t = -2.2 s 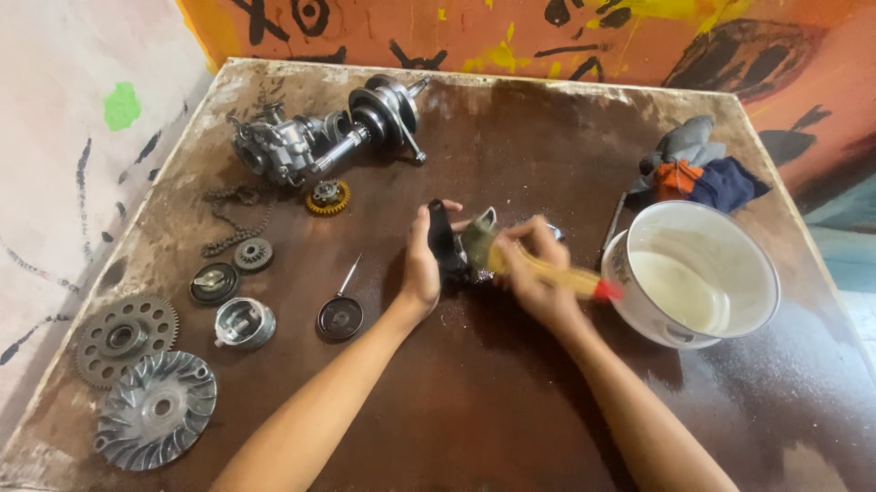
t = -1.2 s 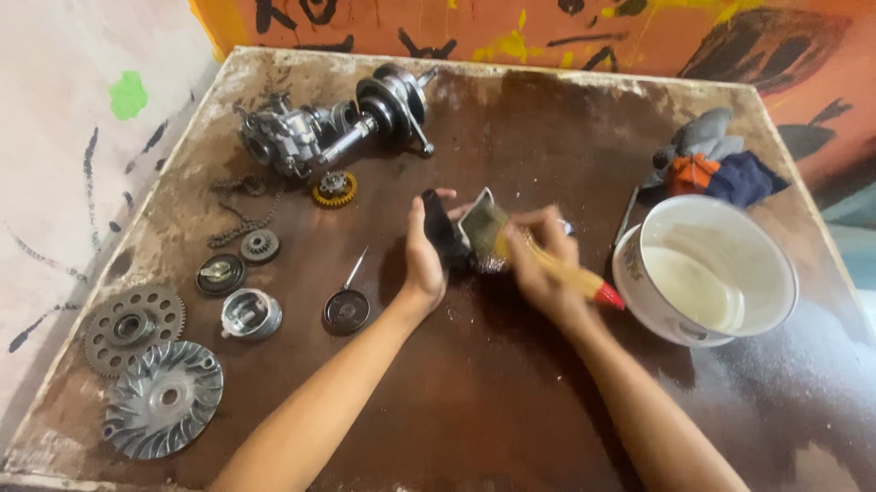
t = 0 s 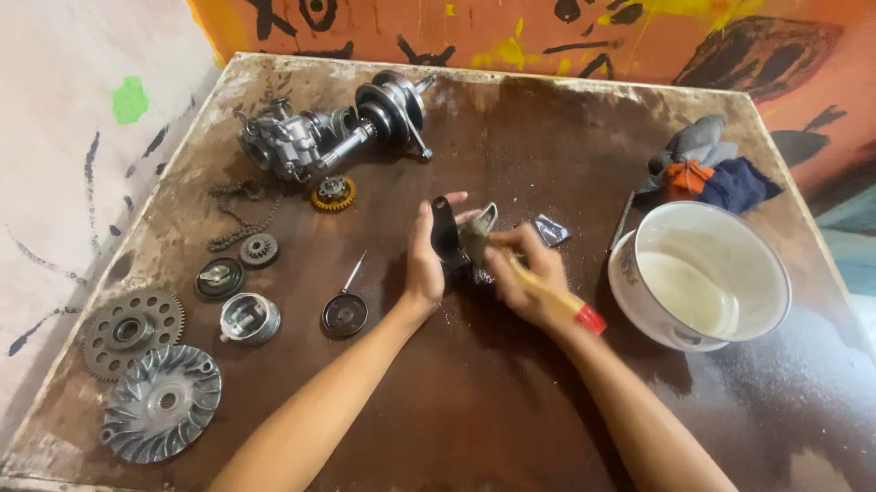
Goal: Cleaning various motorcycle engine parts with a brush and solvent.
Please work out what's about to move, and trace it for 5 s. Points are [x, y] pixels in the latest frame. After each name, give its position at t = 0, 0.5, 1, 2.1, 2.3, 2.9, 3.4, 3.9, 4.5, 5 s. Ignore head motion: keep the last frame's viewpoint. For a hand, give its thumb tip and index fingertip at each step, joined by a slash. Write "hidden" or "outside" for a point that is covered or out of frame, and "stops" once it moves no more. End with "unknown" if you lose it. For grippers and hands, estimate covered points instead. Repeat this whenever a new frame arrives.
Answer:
paintbrush with red-tipped wooden handle: [534, 283] [694, 232] [714, 216] [540, 272] [532, 277] [531, 284] [546, 268] [549, 255] [513, 295] [544, 274]
right hand: [503, 238]/[503, 232] [635, 200]/[650, 197] [666, 221]/[667, 225] [503, 233]/[511, 228] [494, 246]/[501, 245] [495, 247]/[503, 246] [518, 227]/[529, 221] [519, 213]/[527, 211] [477, 261]/[490, 251] [509, 234]/[519, 228]

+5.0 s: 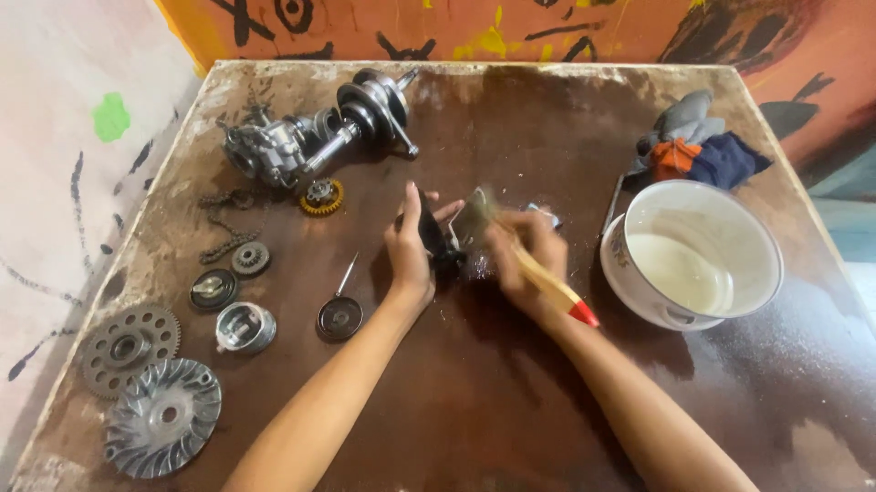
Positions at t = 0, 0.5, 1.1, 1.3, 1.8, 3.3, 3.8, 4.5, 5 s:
black and silver footrest bracket: [438, 238] [441, 238] [444, 246] [444, 244] [449, 246] [446, 243] [444, 231] [467, 250] [472, 243]
paintbrush with red-tipped wooden handle: [531, 268] [537, 252] [522, 276] [544, 261] [545, 271] [540, 258] [551, 257] [558, 265] [580, 246]
left hand: [402, 190]/[434, 199] [405, 190]/[430, 199] [420, 199]/[441, 206] [421, 201]/[442, 208] [426, 208]/[448, 213] [418, 198]/[456, 193] [475, 236]/[465, 196] [486, 252]/[467, 192] [463, 252]/[463, 206]
right hand: [493, 229]/[503, 223] [507, 215]/[519, 208] [481, 253]/[488, 247] [509, 220]/[519, 217] [510, 223]/[518, 224] [511, 225]/[515, 220] [518, 224]/[523, 218] [523, 230]/[521, 229] [552, 213]/[548, 214]

